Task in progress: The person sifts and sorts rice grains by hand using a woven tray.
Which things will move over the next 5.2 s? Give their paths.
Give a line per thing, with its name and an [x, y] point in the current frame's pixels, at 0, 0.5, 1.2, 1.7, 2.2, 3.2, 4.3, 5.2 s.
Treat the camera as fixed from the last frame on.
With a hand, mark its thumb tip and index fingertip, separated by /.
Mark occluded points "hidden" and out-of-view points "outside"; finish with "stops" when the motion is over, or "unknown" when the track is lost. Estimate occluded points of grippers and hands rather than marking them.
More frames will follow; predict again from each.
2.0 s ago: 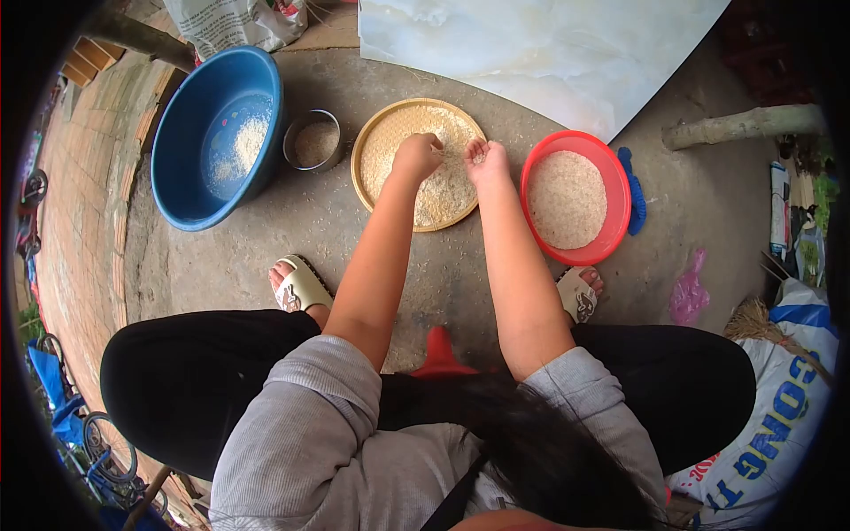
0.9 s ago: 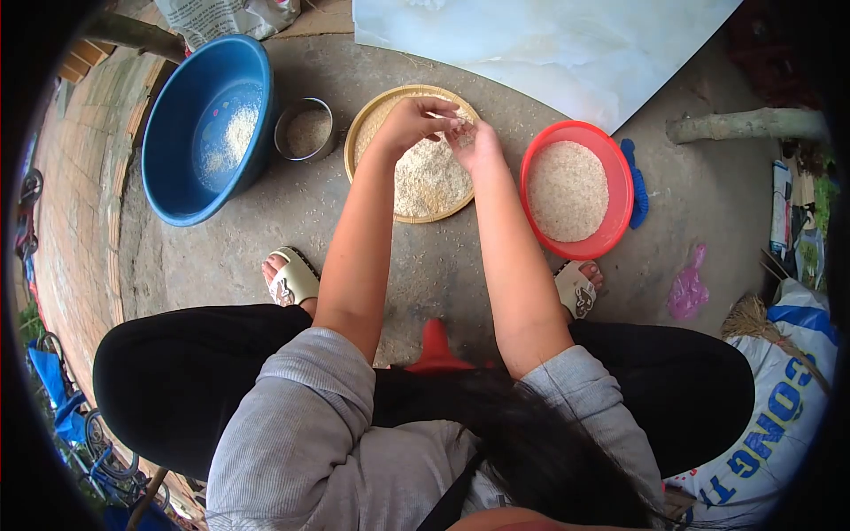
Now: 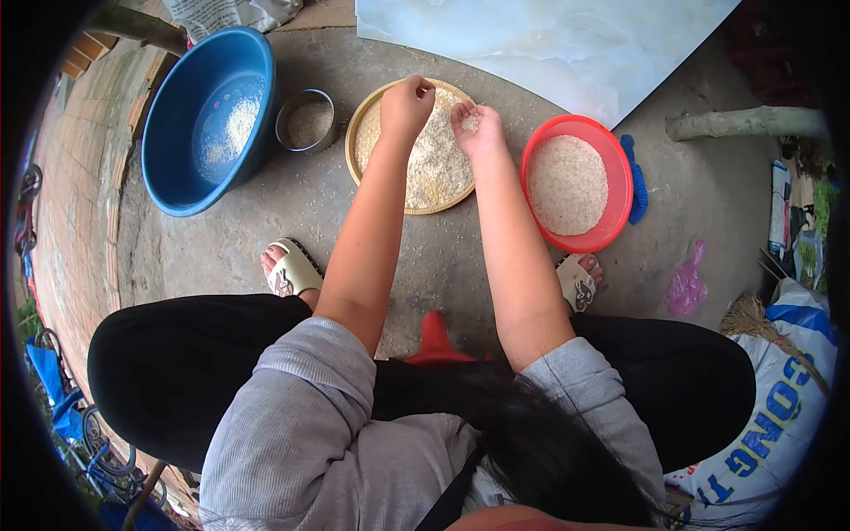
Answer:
left hand: [434, 95]/[430, 89] [436, 115]/[432, 114] [434, 132]/[433, 126] [406, 89]/[415, 95] [419, 103]/[437, 100] [316, 98]/[316, 104] [402, 119]/[398, 95] [403, 86]/[419, 82]
right hand: [478, 106]/[463, 103] [493, 115]/[482, 108] [485, 116]/[471, 110] [476, 105]/[462, 109] [423, 108]/[420, 109] [430, 137]/[455, 116] [420, 109]/[425, 93] [429, 90]/[429, 84]

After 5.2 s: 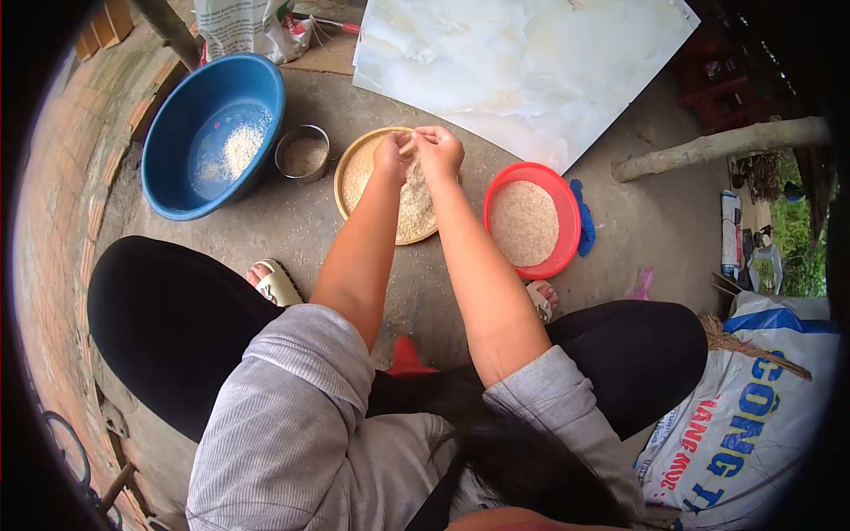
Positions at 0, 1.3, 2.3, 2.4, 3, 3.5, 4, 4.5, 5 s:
left hand: [391, 132]/[403, 130] [366, 152]/[372, 161] [379, 153]/[386, 162] [385, 152]/[396, 160] [377, 154]/[384, 163] [415, 143]/[420, 157] [415, 159]/[406, 160] [409, 157]/[409, 153] [401, 180]/[402, 174]
right hand: [416, 135]/[416, 131] [420, 189]/[423, 180] [409, 187]/[414, 187] [402, 172]/[406, 170] [409, 184]/[415, 185] [452, 185]/[422, 186] [438, 184]/[426, 188] [436, 184]/[418, 188] [434, 186]/[416, 189]

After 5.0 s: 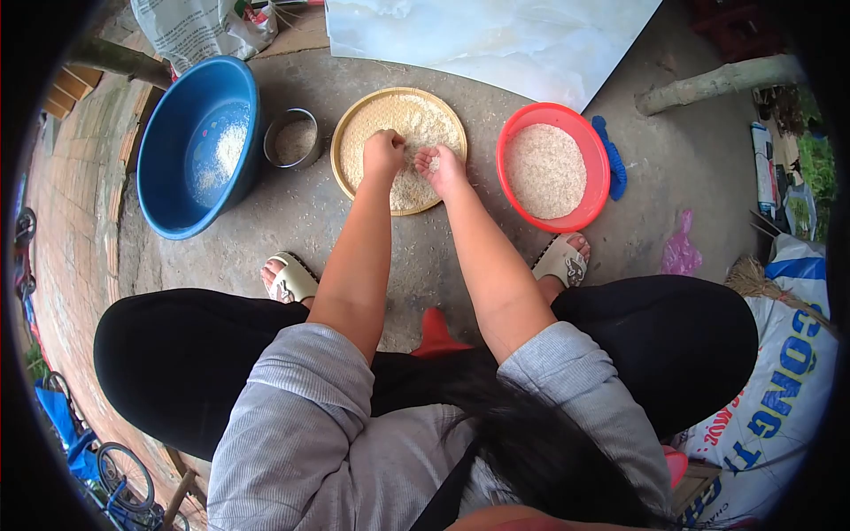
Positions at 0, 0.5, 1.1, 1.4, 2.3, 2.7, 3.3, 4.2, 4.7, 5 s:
left hand: [401, 145]/[401, 137] [410, 138]/[404, 123] [395, 142]/[390, 130] [402, 161]/[401, 153] [423, 141]/[425, 140] [407, 150]/[405, 142] [386, 116]/[404, 111] [297, 108]/[296, 122] [347, 120]/[338, 112] [342, 140]/[329, 128]
right hand: [438, 145]/[420, 151] [437, 143]/[420, 150] [438, 143]/[425, 148] [435, 145]/[421, 151] [439, 143]/[427, 146] [439, 142]/[421, 148] [410, 114]/[396, 120] [397, 146]/[415, 119] stops

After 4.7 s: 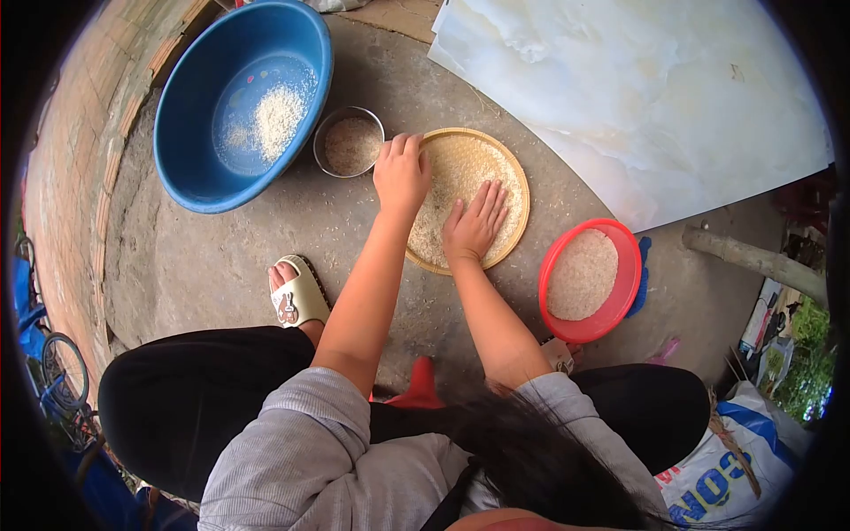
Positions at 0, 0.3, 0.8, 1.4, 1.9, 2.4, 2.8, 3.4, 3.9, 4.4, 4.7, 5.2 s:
round woven tray of rice: [460, 200] [458, 202] [446, 207] [578, 217] [588, 219] [604, 183] [590, 179] [620, 203] [599, 177] [604, 183] [581, 178] [616, 210]
left hand: [422, 156]/[416, 141] [406, 173]/[397, 152] [388, 174]/[389, 174] [330, 73]/[362, 118] [513, 176]/[503, 171] [549, 74]/[546, 81] [581, 73]/[576, 98] [604, 119]/[581, 117] [585, 85]/[575, 91] [595, 98]/[583, 97] [571, 83]/[559, 94] [618, 145]/[590, 144]
right hand: [462, 201]/[492, 182] [466, 202]/[493, 183] [522, 198]/[524, 194] [782, 295]/[759, 272] [722, 253]/[699, 231] [745, 237]/[725, 213] [738, 247]/[719, 231] [727, 235]/[709, 232] [742, 252]/[710, 242] [718, 228]/[694, 221] [717, 242]/[691, 235] [711, 227]/[685, 225]

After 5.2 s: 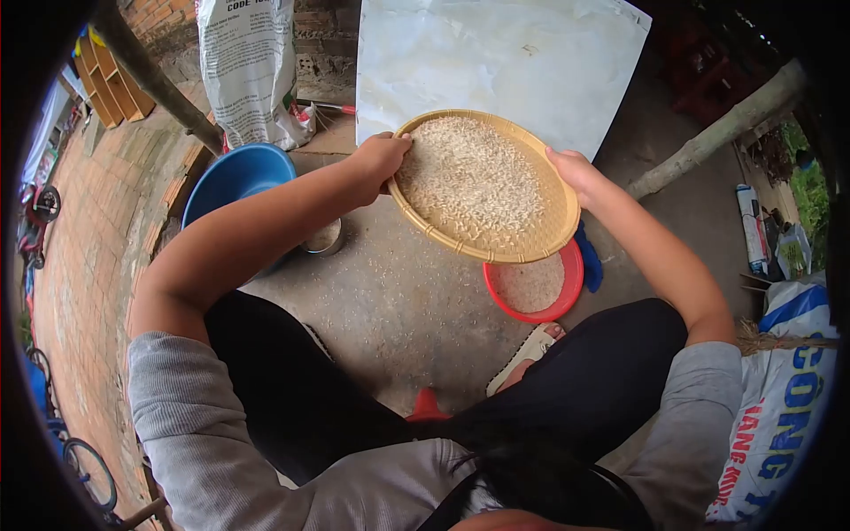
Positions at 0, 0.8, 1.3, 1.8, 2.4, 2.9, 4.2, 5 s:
round woven tray of rice: [483, 186] [464, 190] [446, 184] [435, 179] [472, 193] [443, 186] [447, 190] [455, 192]
left hand: [409, 135]/[411, 146] [386, 144]/[390, 150] [376, 137]/[383, 144] [367, 127]/[377, 135] [401, 149]/[404, 158] [376, 135]/[384, 142] [382, 137]/[387, 143] [390, 144]/[392, 153]
right hand: [538, 145]/[528, 161] [531, 145]/[519, 163] [525, 144]/[520, 161] [522, 145]/[514, 163] [535, 146]/[521, 158] [528, 149]/[513, 163] [529, 157]/[514, 174] [532, 152]/[517, 169]

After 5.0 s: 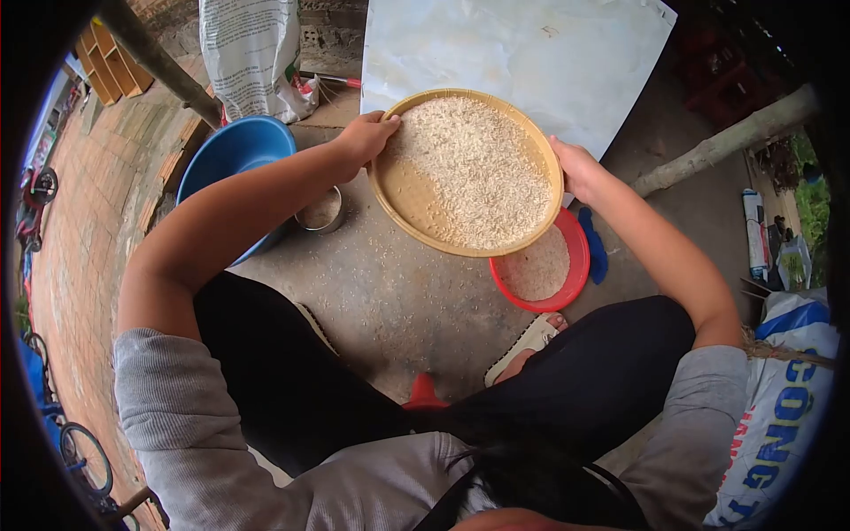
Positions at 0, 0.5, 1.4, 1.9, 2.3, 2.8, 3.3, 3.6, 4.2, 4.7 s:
round woven tray of rice: [465, 173] [449, 192] [421, 234] stops
left hand: [398, 118]/[399, 128] [385, 148]/[385, 148] [368, 237]/[361, 225] [389, 216]/[390, 207] [418, 196]/[428, 187] [429, 269]/[434, 266] [418, 218]/[414, 207] [426, 268]/[430, 257] [424, 261]/[433, 253] [398, 249]/[402, 245]
right hand: [549, 136]/[531, 152] [531, 165]/[528, 180] [467, 203]/[467, 199] [464, 219]/[467, 198] [465, 223]/[467, 198] [465, 221]/[469, 200] [448, 223]/[433, 222] [472, 230]/[458, 233] [461, 225]/[451, 230] [452, 229]/[440, 236]

